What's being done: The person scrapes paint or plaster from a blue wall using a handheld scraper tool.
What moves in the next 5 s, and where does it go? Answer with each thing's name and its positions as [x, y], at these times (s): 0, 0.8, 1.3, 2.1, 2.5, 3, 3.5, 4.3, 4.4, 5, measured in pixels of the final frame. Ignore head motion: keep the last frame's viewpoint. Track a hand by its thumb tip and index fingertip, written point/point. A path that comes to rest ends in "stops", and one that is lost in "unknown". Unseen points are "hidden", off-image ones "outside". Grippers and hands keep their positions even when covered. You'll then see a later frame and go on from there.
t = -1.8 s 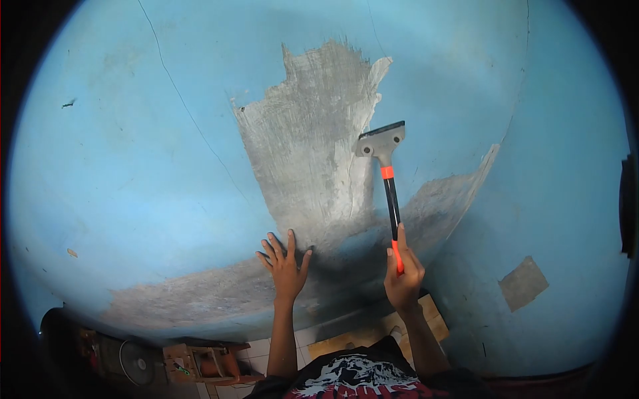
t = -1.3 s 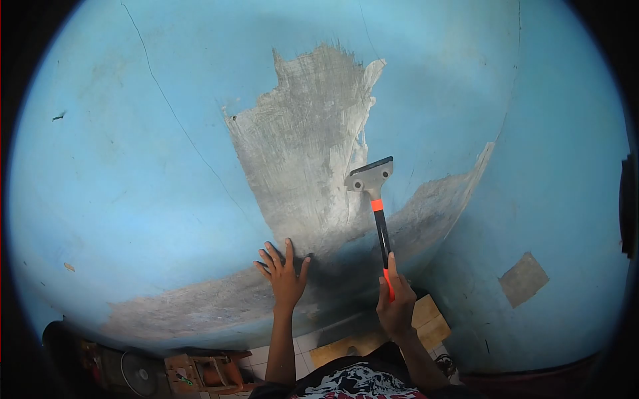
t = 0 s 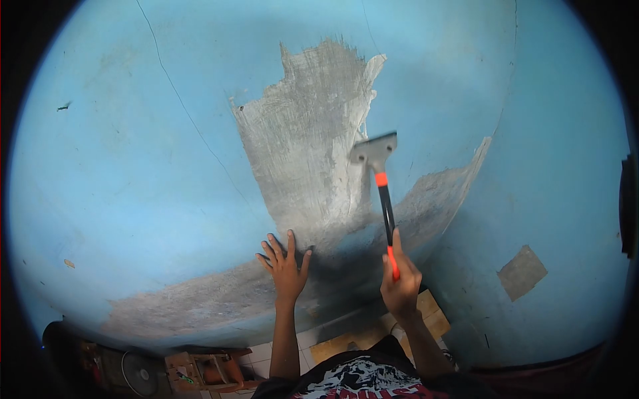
scraper with black and orange handle: [381, 180] [384, 169] [386, 167] [386, 173] [388, 174] [391, 161] [383, 177] [377, 200] [376, 208] [374, 207]
right hand: [388, 257]/[397, 233] [391, 251]/[402, 226] [393, 249]/[403, 222] [396, 251]/[405, 227] [399, 251]/[408, 226] [400, 243]/[410, 216] [393, 254]/[401, 229] [388, 262]/[394, 242] [386, 264]/[393, 244] [383, 264]/[389, 245]

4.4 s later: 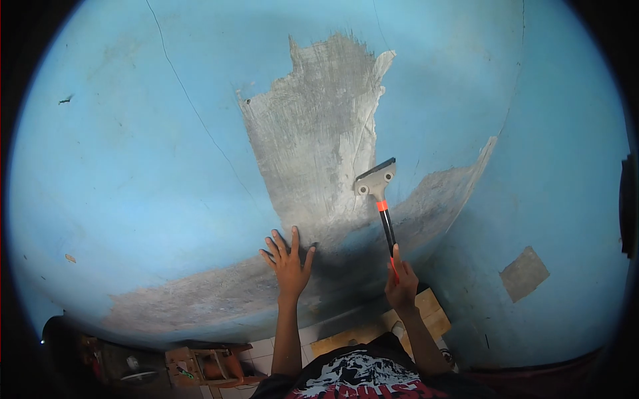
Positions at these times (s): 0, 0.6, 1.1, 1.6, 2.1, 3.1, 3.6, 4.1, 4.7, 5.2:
scraper with black and orange handle: [381, 205] [379, 204] [380, 202] [384, 173] [377, 241] [373, 232] [376, 246] [382, 254] [377, 240] [379, 244]
right hand: [391, 263]/[398, 243] [387, 263]/[394, 244] [388, 263]/[396, 243] [390, 242]/[400, 221] [387, 283]/[390, 276] [388, 261]/[392, 271] [391, 271]/[396, 283] [393, 277]/[400, 288] [389, 266]/[394, 278] [389, 271]/[393, 281]

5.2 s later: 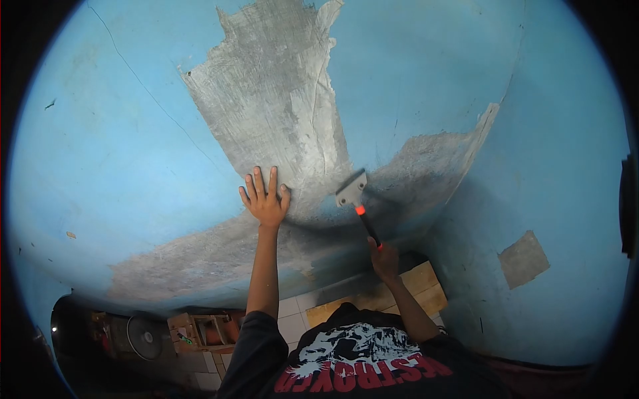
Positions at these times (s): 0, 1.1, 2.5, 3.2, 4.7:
left hand: [281, 185]/[274, 169] [281, 184]/[272, 168] [300, 219]/[274, 201] unknown

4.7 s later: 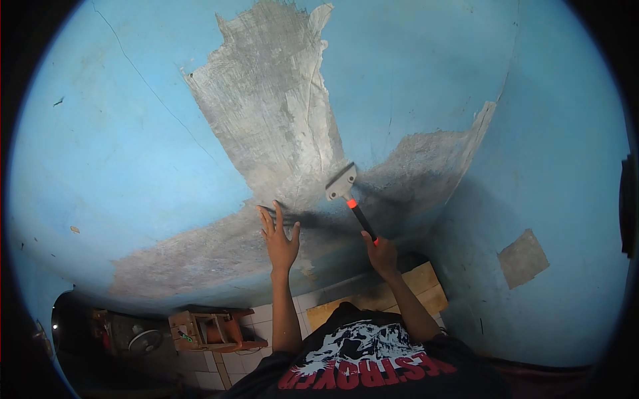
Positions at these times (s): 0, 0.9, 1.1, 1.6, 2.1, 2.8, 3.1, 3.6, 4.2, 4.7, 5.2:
scraper with black and orange handle: [352, 203] [361, 214] [349, 197] [353, 209] [357, 208] [353, 207] [353, 201] [359, 212] [359, 213] [355, 207] [359, 214]
right hand: [363, 233]/[372, 247] [373, 241]/[383, 254] [362, 229]/[373, 242] [364, 235]/[373, 247] [368, 236]/[379, 249] [365, 233]/[376, 245] [365, 231]/[377, 244] [371, 239]/[383, 252] stops

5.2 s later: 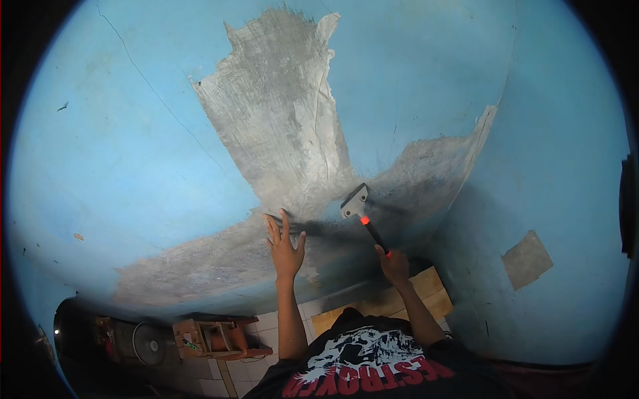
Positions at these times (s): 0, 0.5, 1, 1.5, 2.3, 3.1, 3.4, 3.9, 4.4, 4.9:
scraper with black and orange handle: [364, 220] [361, 212] [363, 217] [358, 209] [360, 214] [356, 208] [358, 206] [362, 218] [360, 208] [361, 213]

